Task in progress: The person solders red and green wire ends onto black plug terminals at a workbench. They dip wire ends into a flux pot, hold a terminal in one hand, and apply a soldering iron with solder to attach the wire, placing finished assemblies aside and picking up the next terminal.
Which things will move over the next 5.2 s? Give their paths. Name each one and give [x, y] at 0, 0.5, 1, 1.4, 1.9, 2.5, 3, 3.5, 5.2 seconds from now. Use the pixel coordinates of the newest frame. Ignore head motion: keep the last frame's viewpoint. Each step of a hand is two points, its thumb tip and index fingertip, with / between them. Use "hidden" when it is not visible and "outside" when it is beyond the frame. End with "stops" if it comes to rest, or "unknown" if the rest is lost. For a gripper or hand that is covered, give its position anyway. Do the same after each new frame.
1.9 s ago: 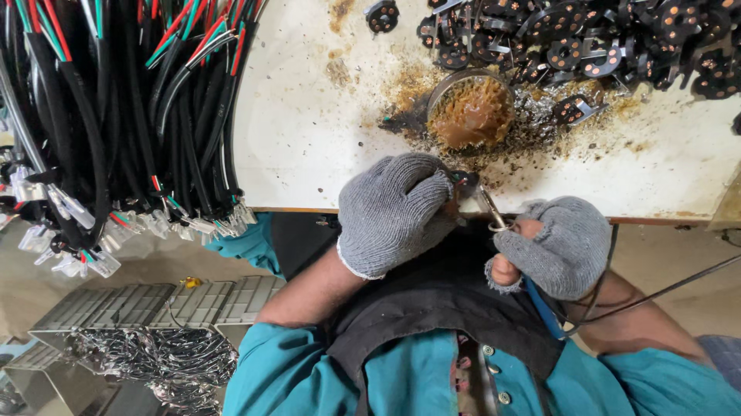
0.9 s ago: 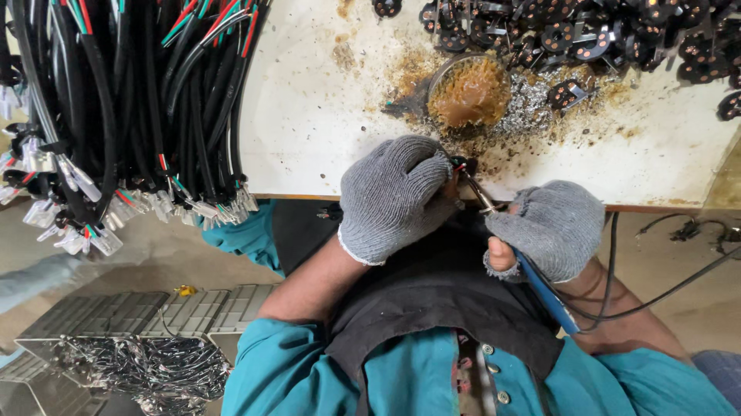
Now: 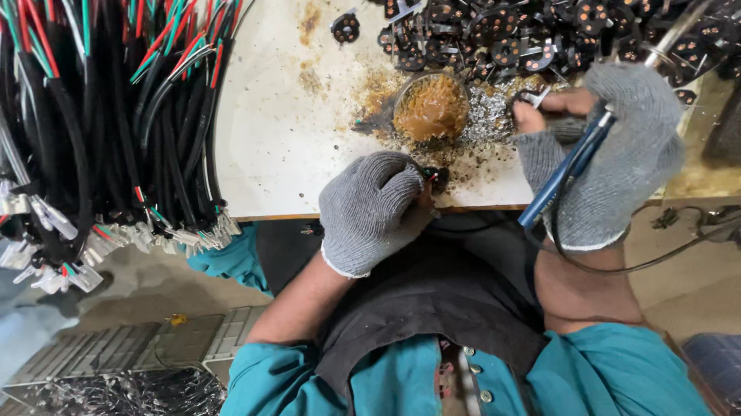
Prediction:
blue-handled soldering iron: [604, 118] [573, 187] [594, 147] [611, 111] [725, 54] [678, 132] [537, 200] [512, 205] [518, 194]
round black plug terminal: [524, 103] [494, 156] [520, 140] [484, 73] hidden hidden hidden hidden hidden
round black plug terminal: hidden hidden hidden hidden hidden hidden [480, 161] [458, 175] [444, 174]
round black plug terminal: hidden hidden hidden hidden hidden [575, 97] [510, 146] stops
left hand: [423, 189]/[417, 187] [425, 193]/[417, 191] [424, 186]/[418, 183] [425, 178]/[416, 182] [430, 184]/[423, 179] [429, 185]/[420, 183] [430, 185]/[419, 184] [435, 193]/[423, 182] [544, 64]/outside
right hand: [522, 105]/[588, 79] [497, 165]/[534, 164] [531, 147]/[569, 116] [515, 89]/[551, 25] [620, 70]/[668, 31] [569, 112]/[631, 103] [479, 164]/[499, 183] [459, 178]/[473, 189] [468, 183]/[473, 178]

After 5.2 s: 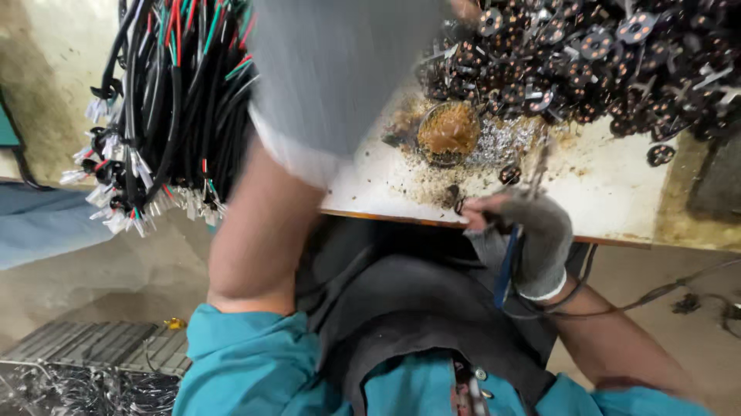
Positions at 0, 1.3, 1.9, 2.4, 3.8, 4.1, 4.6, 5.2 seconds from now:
blue-handled soldering iron: [520, 225] [503, 251] [534, 222] [504, 226] [500, 219] [498, 222] [530, 261] [517, 255]
black cable with red and green wires: hidden hidden hidden hidden [239, 110] [106, 244] [424, 261] [421, 252]
left hand: [524, 85]/[583, 14] [426, 244]/[434, 215] [443, 233]/[455, 208] [417, 289]/[438, 264] [242, 131]/[231, 122] [39, 243]/[90, 235] [418, 277]/[414, 259] [432, 264]/[424, 255]
right hand: [476, 210]/[481, 206] [460, 231]/[468, 232] [484, 208]/[493, 210] [447, 218]/[470, 219] [443, 212]/[470, 209] [444, 207]/[468, 207] [457, 257]/[459, 244] [460, 258]/[490, 243]

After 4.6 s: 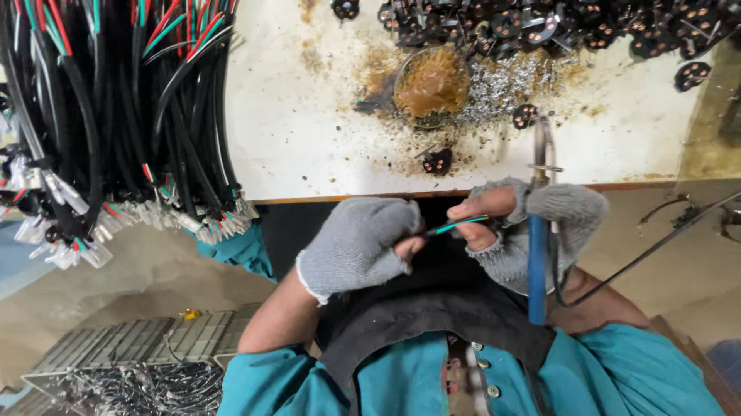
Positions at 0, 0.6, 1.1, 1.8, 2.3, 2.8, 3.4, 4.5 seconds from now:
blue-handled soldering iron: [538, 217] [525, 217] [536, 213] [530, 186] [534, 188] [530, 183] [514, 176] [503, 232]
black cable with red and green wires: [423, 233] [418, 226] [403, 227] [398, 192] [405, 202] [354, 135] [360, 139] [408, 194]
left hand: [418, 252]/[412, 234] [432, 235]/[422, 226] [434, 240]/[434, 221] [428, 192]/[420, 186] [431, 202]/[425, 193] [387, 126]/[373, 123] [390, 127]/[371, 124] [419, 204]/[405, 186]
right hand: [459, 223]/[458, 209] [462, 228]/[493, 207] [455, 236]/[464, 222] [456, 208]/[472, 182] [459, 205]/[480, 188] [466, 168]/[483, 177] [449, 182]/[471, 179] [465, 247]/[477, 213]

